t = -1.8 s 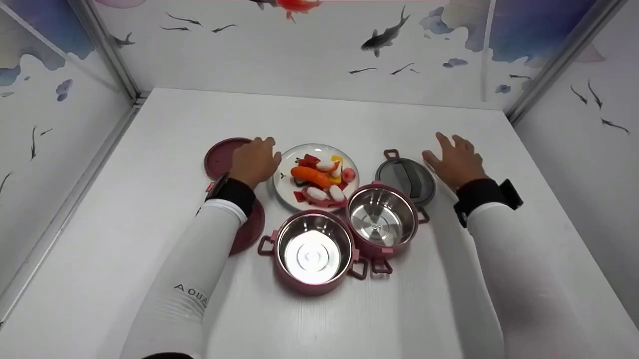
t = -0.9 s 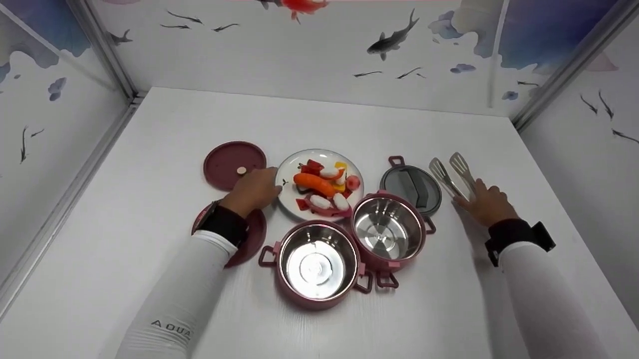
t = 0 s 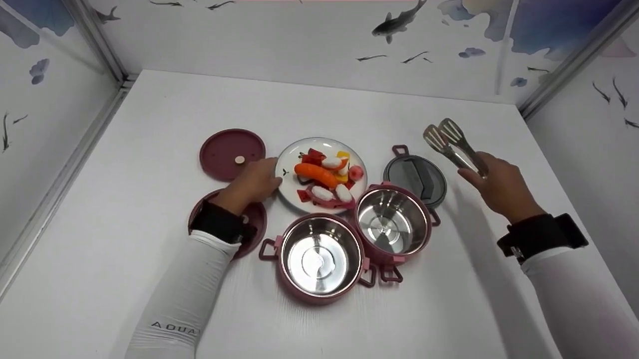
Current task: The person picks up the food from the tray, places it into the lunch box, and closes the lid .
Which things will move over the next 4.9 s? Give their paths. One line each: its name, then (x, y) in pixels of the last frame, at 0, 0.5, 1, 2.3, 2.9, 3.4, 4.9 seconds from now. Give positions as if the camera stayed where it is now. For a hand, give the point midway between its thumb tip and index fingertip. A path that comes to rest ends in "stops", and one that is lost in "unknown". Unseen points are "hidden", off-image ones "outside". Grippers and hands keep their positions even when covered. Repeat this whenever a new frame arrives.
metal tongs: (460, 153) (382, 163) (355, 174) (357, 176) (368, 208) (363, 243) (374, 180)
orange sausage: (316, 174) (316, 174) (316, 174) (317, 171) (313, 199) (314, 241) (315, 243)
right hand: (466, 168) (393, 174) (363, 183) (363, 183) (379, 215) (374, 248) (380, 188)

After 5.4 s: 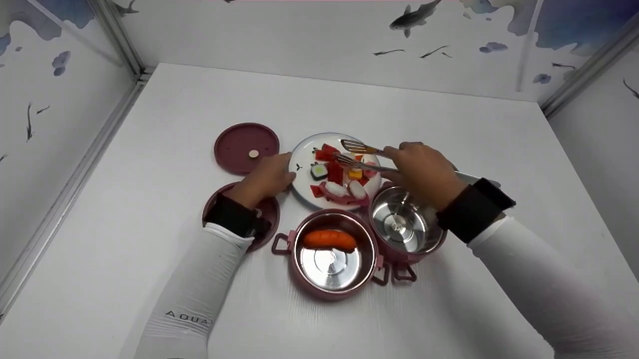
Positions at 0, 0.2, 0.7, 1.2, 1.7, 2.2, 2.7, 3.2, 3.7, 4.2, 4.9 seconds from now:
metal tongs: (383, 162) (383, 164) (384, 166) (387, 185) (384, 241) (372, 260) (364, 261) (374, 247) (385, 193) (392, 167) (393, 166)
orange salmon sushi: (346, 158) (346, 158) (348, 160) (342, 173) (330, 230) (319, 256) (316, 263) (313, 269) stops
right hand: (387, 170) (386, 172) (389, 174) (393, 193) (390, 246) (373, 264) (368, 266) (376, 251) (390, 201) (396, 177) (395, 176)

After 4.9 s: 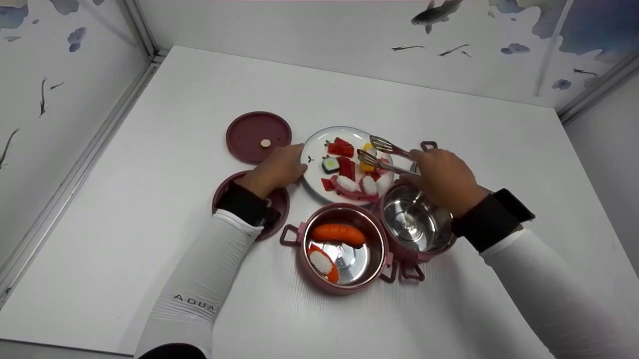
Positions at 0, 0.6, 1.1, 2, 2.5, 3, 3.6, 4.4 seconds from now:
metal tongs: (407, 164) (407, 165) (410, 163) (406, 226) (400, 253) (398, 253) (408, 225) (425, 166)
yellow egg sushi: (368, 158) (368, 158) (368, 154) (345, 211) (343, 244) stops
right hand: (409, 173) (408, 175) (410, 175) (407, 233) (403, 257) (402, 259) (412, 231) (425, 181)

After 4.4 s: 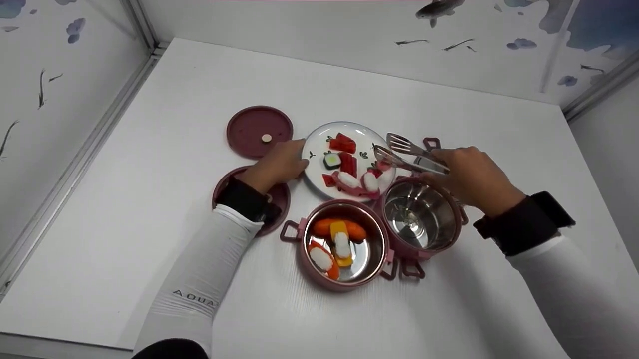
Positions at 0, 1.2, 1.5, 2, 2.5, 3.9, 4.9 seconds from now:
metal tongs: (427, 163) (421, 165) (415, 164) (414, 204) (415, 251) (397, 173) (385, 171)
small round pink food piece: (384, 163) (383, 161) (374, 155) (359, 189) (361, 234) (362, 263) (362, 263)
right hand: (428, 178) (423, 178) (417, 177) (415, 210) (418, 255) (402, 187) (390, 185)

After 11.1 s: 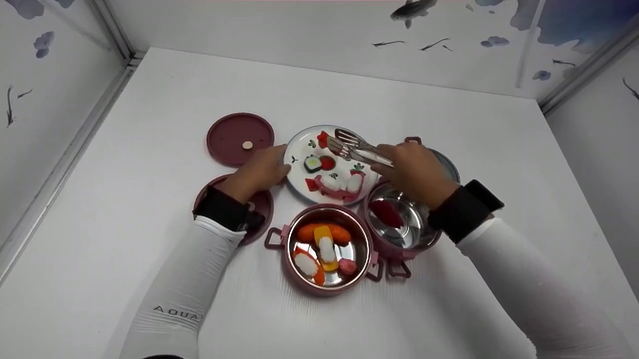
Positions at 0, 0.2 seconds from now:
metal tongs: (371, 155) (384, 164)
right hand: (376, 166) (388, 173)

